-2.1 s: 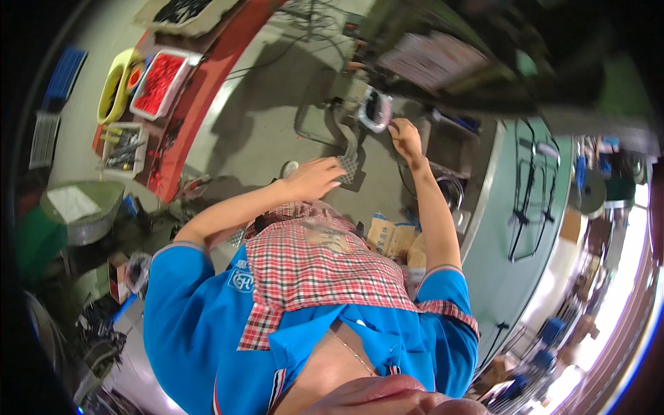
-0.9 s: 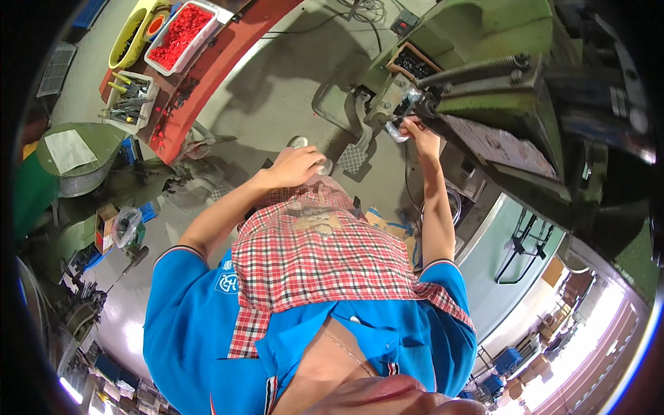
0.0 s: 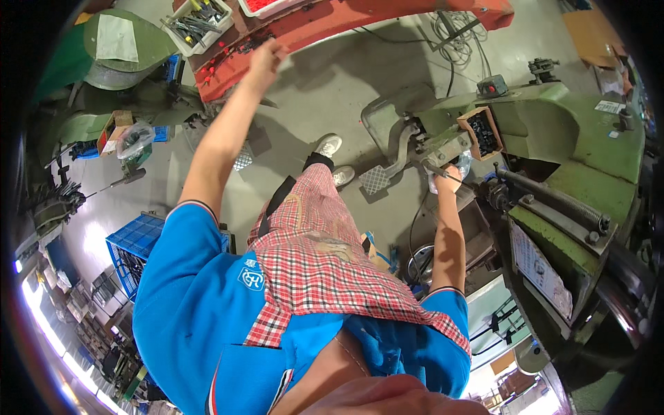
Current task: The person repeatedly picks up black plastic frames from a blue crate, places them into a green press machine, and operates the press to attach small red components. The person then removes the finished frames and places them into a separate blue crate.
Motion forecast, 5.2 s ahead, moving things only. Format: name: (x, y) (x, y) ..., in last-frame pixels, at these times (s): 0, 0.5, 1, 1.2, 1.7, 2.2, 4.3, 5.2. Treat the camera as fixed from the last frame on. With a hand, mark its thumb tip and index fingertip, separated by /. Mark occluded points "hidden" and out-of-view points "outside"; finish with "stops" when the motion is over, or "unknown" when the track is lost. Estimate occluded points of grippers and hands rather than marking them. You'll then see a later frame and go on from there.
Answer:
black U-shaped handle frame with foam grip: hidden hidden hidden hidden hidden hidden (390, 392) (402, 384)
left hand: (273, 37)/(281, 42) (268, 23)/(265, 25) (428, 196)/(435, 187) (442, 199)/(442, 197) (415, 159)/(414, 159) (377, 154)/(386, 155) (343, 135)/(350, 130) (443, 145)/(440, 138)
right hand: (438, 171)/(442, 170) (442, 172)/(444, 169) (442, 188)/(438, 194) (448, 195)/(443, 204) (463, 174)/(456, 174) (448, 170)/(451, 168) (335, 251)/(332, 240) (398, 368)/(399, 374)

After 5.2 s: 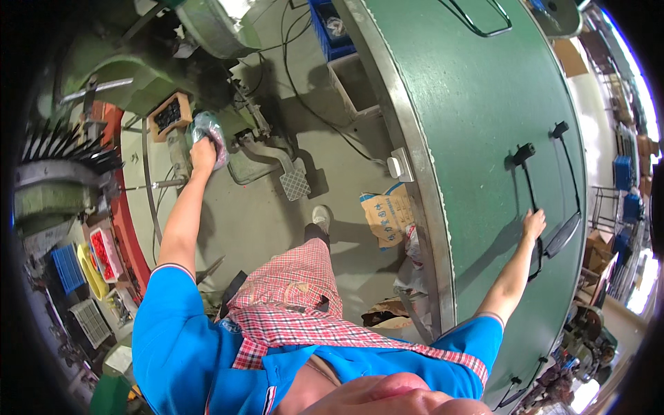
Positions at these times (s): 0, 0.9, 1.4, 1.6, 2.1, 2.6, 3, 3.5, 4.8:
black U-shaped handle frame with foam grip: (544, 220) (402, 272) (400, 271) (410, 260) (433, 220) (251, 374) (200, 379) (220, 390) (275, 410)
left hand: (214, 140)/(210, 142) (145, 257)/(145, 256) (225, 165)/(224, 160) (229, 138)/(230, 139) (226, 136)/(223, 139) (226, 281)/(228, 279) (206, 383)/(207, 381) (204, 396)/(205, 394) (360, 401)/(363, 401)
right hand: (528, 212)/(538, 212) (416, 235)/(422, 246) (401, 244)/(405, 256) (401, 246)/(402, 256) (461, 232)/(466, 220) (374, 363)/(376, 340) (235, 311)/(241, 306) (231, 326)/(233, 318) (263, 378)/(264, 373)

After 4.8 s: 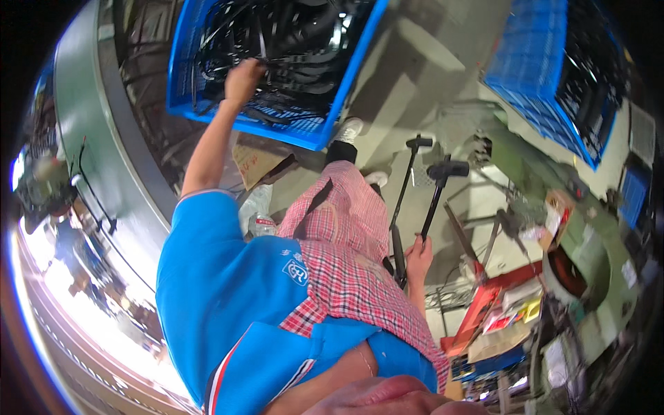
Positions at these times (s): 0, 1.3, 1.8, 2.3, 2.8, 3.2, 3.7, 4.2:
black U-shaped handle frame with foam grip: (423, 220) (517, 260) (524, 253) (520, 250) (516, 243) (509, 243) (510, 240) (508, 254)
black tubular frame with crossbar: (265, 67) (523, 196) (530, 187) (521, 175) (519, 176) (511, 215) (510, 195) (523, 192)
left hand: (257, 70)/(252, 65) (523, 246)/(524, 233) (528, 245)/(528, 231) (522, 238)/(521, 225) (525, 239)/(527, 226) (545, 234)/(546, 231) (553, 241)/(556, 240) (521, 253)/(530, 247)
right hand: (420, 237)/(416, 238) (506, 271)/(530, 268) (511, 268)/(530, 263) (508, 264)/(527, 259) (500, 262)/(520, 256) (495, 261)/(517, 255) (493, 257)/(515, 252) (500, 257)/(522, 253)

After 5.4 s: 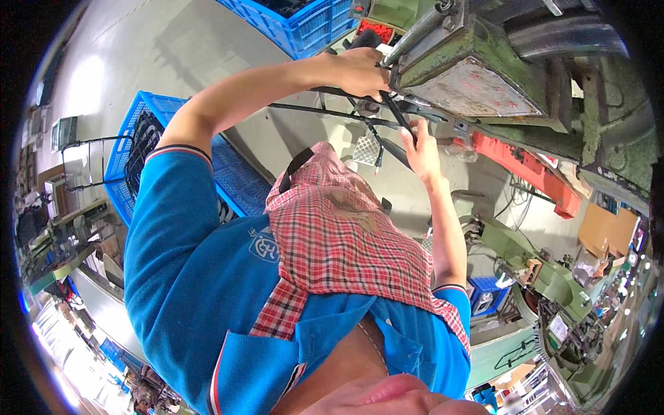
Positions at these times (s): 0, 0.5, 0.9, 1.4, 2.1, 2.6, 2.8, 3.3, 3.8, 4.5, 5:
black tubular frame with crossbar: (322, 99) (329, 95) (332, 102) (330, 103) (318, 120) (327, 110) (323, 110) (334, 111) (328, 104) stops
small red plastic cap: hidden hidden hidden hidden hidden hidden (375, 24) (390, 96) (392, 100) (389, 102) (385, 126)
left hand: (380, 98)/(392, 88) (331, 80)/(326, 66) (313, 93)/(317, 88) (315, 102)/(314, 100) (355, 41)/(352, 40) (373, 35)/(375, 35) (377, 26)/(377, 21) (391, 97)/(385, 102) (327, 102)/(325, 93) (313, 108)/(312, 102) (326, 111)/(313, 103)
right hand: (405, 129)/(409, 129) (401, 129)/(408, 136) (401, 130)/(408, 139) (401, 129)/(407, 138) (402, 139)/(410, 148) (398, 139)/(404, 145) (400, 140)/(403, 134) (402, 134)/(406, 125) stops

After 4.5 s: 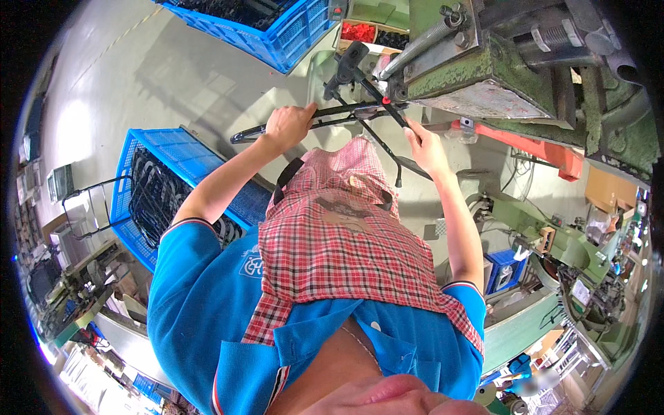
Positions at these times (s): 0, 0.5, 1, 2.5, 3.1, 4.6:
black U-shaped handle frame with foam grip: (394, 113) (397, 113) (396, 167) (524, 263) (530, 259) (524, 272)
black tubular frame with crossbar: (324, 115) (326, 114) (329, 151) (535, 228) stops
small red plastic cap: (386, 101) (386, 126) (386, 153) hidden hidden hidden
left hand: (311, 119)/(308, 113) (326, 120)/(311, 115) (325, 158)/(312, 151) (538, 237)/(542, 236) (541, 235)/(541, 235) (540, 259)/(544, 256)
right hand: (406, 131)/(406, 119) (408, 130)/(409, 119) (407, 189)/(407, 169) (529, 265)/(533, 267) (531, 262)/(535, 262) (531, 258)/(535, 259)

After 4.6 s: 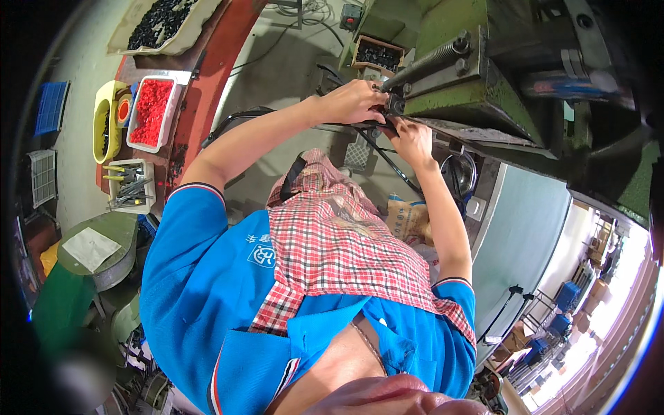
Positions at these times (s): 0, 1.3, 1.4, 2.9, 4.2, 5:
black U-shaped handle frame with foam grip: (399, 156) (409, 158) (408, 157) (406, 146) (400, 192) (465, 296)
black tubular frame with crossbar: (311, 119) (306, 107) (305, 106) (325, 113) (326, 150) (432, 252)
left hand: (380, 122)/(381, 106) (342, 101)/(375, 104) (342, 101)/(375, 103) (317, 108)/(308, 105) (310, 158)/(298, 147) (406, 246)/(403, 231)
right hand: (382, 128)/(389, 115) (387, 122)/(388, 107) (387, 121)/(389, 106) (418, 164)/(425, 161) (410, 216)/(417, 212) (470, 325)/(477, 321)

